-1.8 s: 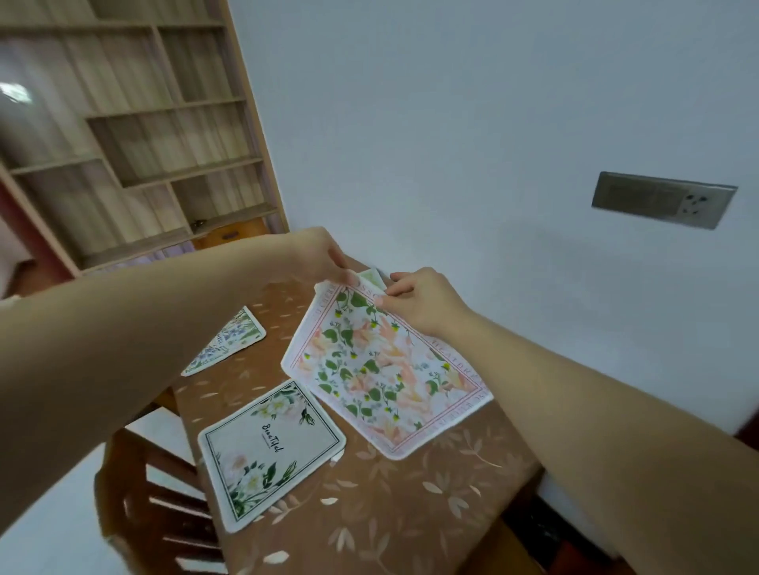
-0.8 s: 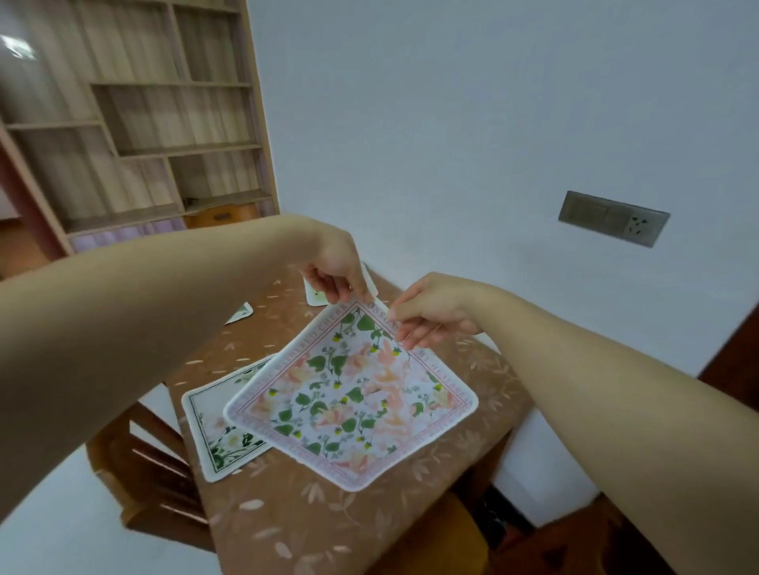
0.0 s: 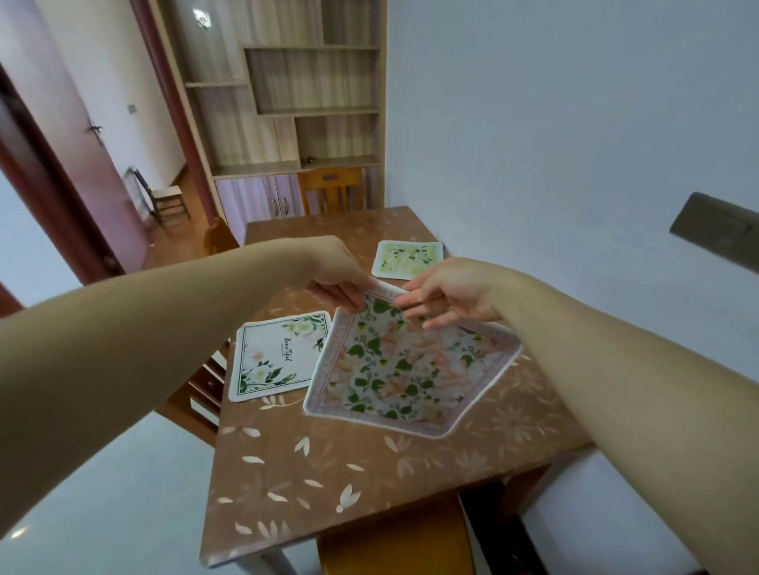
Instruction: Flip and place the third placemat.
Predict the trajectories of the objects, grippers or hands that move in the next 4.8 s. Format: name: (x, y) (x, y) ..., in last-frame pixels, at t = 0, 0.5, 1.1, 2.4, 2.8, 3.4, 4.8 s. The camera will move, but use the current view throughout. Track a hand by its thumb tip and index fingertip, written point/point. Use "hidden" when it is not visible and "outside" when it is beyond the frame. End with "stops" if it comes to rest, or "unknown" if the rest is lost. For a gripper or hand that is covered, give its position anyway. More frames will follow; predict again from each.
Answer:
pink floral placemat: (401, 362) (403, 352) (402, 334) (405, 429) (398, 421) (399, 415) (397, 423)
left hand: (377, 286)/(366, 293) (402, 306)/(400, 305) (382, 275)/(391, 272) (350, 378)/(351, 376) (352, 370)/(349, 370) (346, 362)/(357, 365) (337, 374)/(353, 368)
right hand: (417, 302)/(399, 291) (409, 315)/(397, 307) (450, 291)/(443, 286) (423, 362)/(419, 365) (414, 355)/(411, 359) (410, 358)/(404, 357) (419, 361)/(404, 361)

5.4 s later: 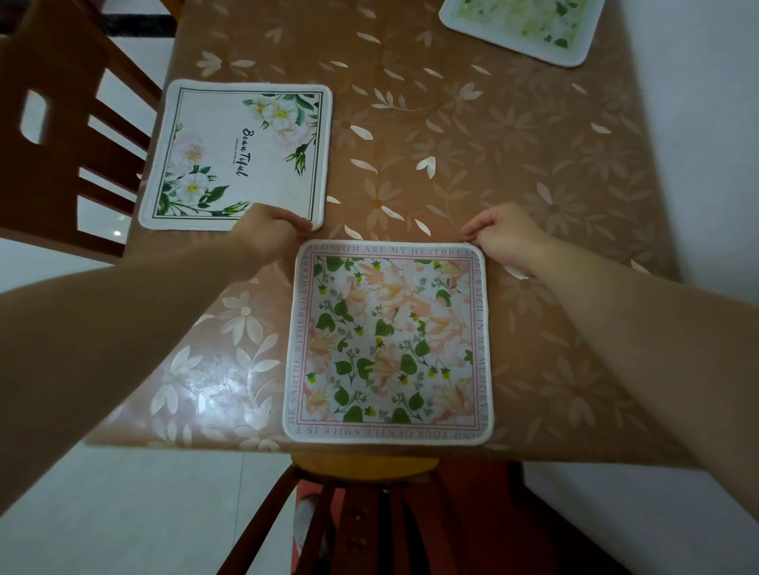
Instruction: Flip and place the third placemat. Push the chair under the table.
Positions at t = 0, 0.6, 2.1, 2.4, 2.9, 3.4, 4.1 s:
pink floral placemat: (389, 338) (389, 333) (391, 329) (390, 327) (392, 326) (414, 316) (414, 316)
left hand: (287, 243)/(311, 233) (267, 255)/(303, 303) (273, 277)/(298, 320) (276, 276)/(313, 326) (262, 279)/(290, 313) outside outside
right hand: (484, 242)/(460, 237) (499, 298)/(482, 310) (483, 312)/(464, 311) (482, 312)/(467, 313) (461, 295)/(450, 304) (87, 391)/(104, 389) outside

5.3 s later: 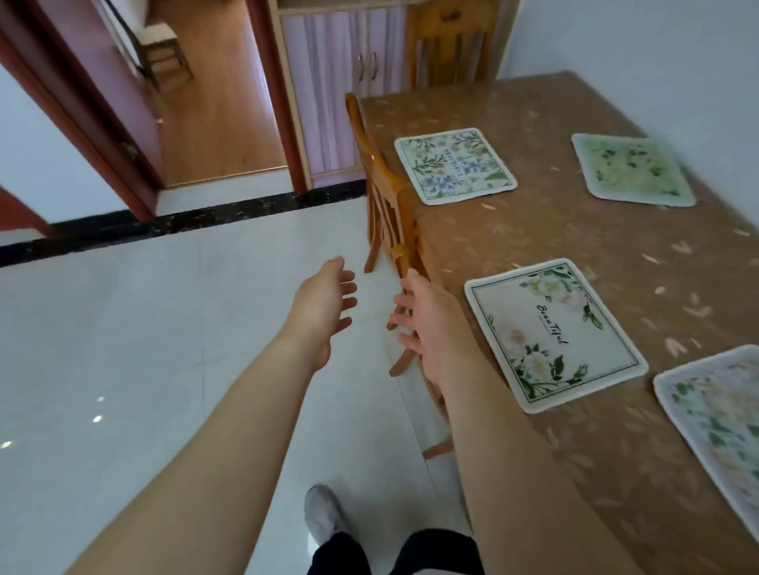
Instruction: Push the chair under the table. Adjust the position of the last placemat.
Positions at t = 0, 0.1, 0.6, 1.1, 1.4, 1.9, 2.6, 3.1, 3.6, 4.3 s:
left hand: (337, 259)/(357, 274) (333, 221)/(354, 238) (326, 118)/(341, 137) (301, 34)/(314, 53) (295, 13)/(305, 24) outside outside outside outside/(486, 15) (552, 11)/(543, 26)
right hand: (408, 272)/(400, 283) (406, 248)/(393, 262) (377, 138)/(364, 155) (347, 52)/(341, 67) (331, 18)/(329, 33) outside/(340, 8) outside outside/(441, 7) (484, 32)/(482, 39) (527, 33)/(525, 42)

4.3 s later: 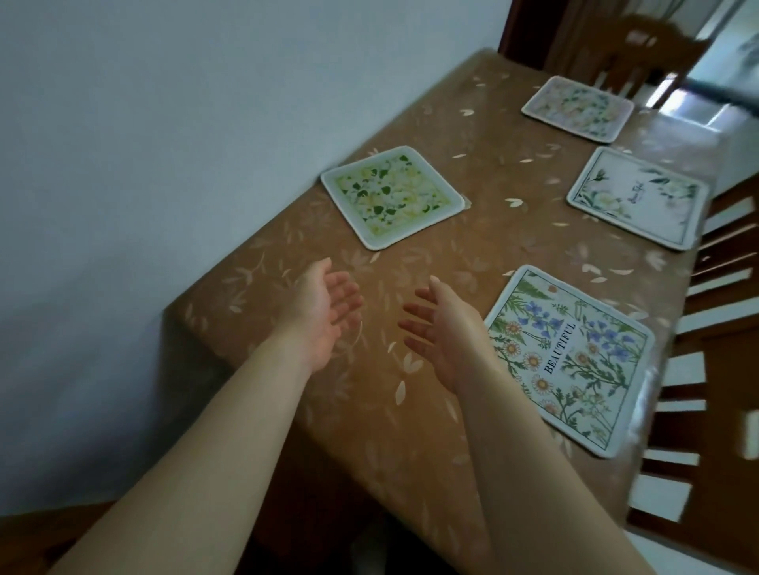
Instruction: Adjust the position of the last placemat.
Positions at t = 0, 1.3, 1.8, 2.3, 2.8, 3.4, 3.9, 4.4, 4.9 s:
green and yellow floral placemat: (391, 194) (391, 194) (392, 195) (384, 232) (371, 300) (358, 327) (357, 326) (358, 332) (357, 339)
left hand: (329, 265)/(354, 278) (366, 235)/(367, 238) (372, 236)/(373, 240) (372, 285)/(373, 290) (342, 363)/(337, 363) (274, 343)/(268, 356) (275, 310)/(292, 329) (287, 281)/(303, 308) (295, 279)/(305, 301)
right hand: (432, 281)/(413, 293) (399, 231)/(389, 241) (391, 236)/(383, 239) (387, 291)/(386, 293) (365, 374)/(362, 379) (437, 289)/(429, 305) (425, 290)/(418, 310) (430, 343)/(418, 352) (419, 370)/(419, 376)

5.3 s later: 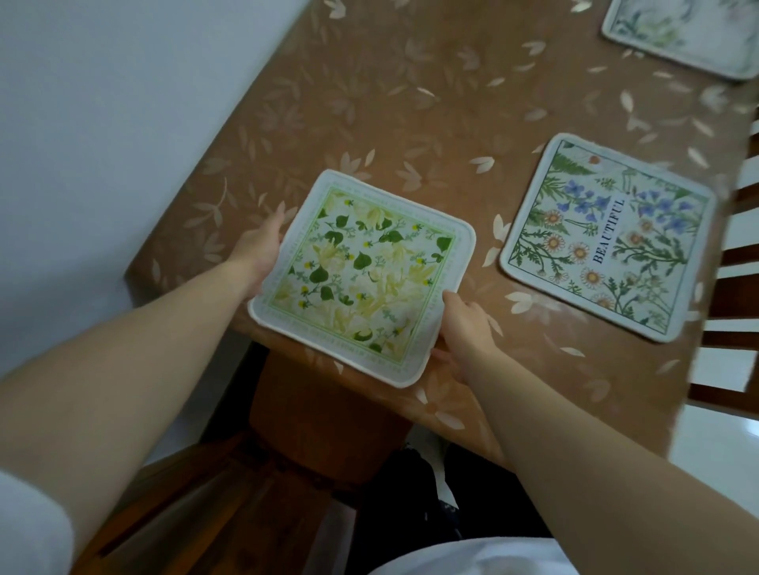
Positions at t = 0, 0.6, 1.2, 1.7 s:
left hand: (281, 204)/(299, 232) (284, 221)/(297, 250) (296, 230)/(309, 266) (292, 225)/(303, 258)
right hand: (443, 295)/(443, 307) (451, 302)/(447, 312) (461, 302)/(448, 312) (474, 291)/(459, 314)

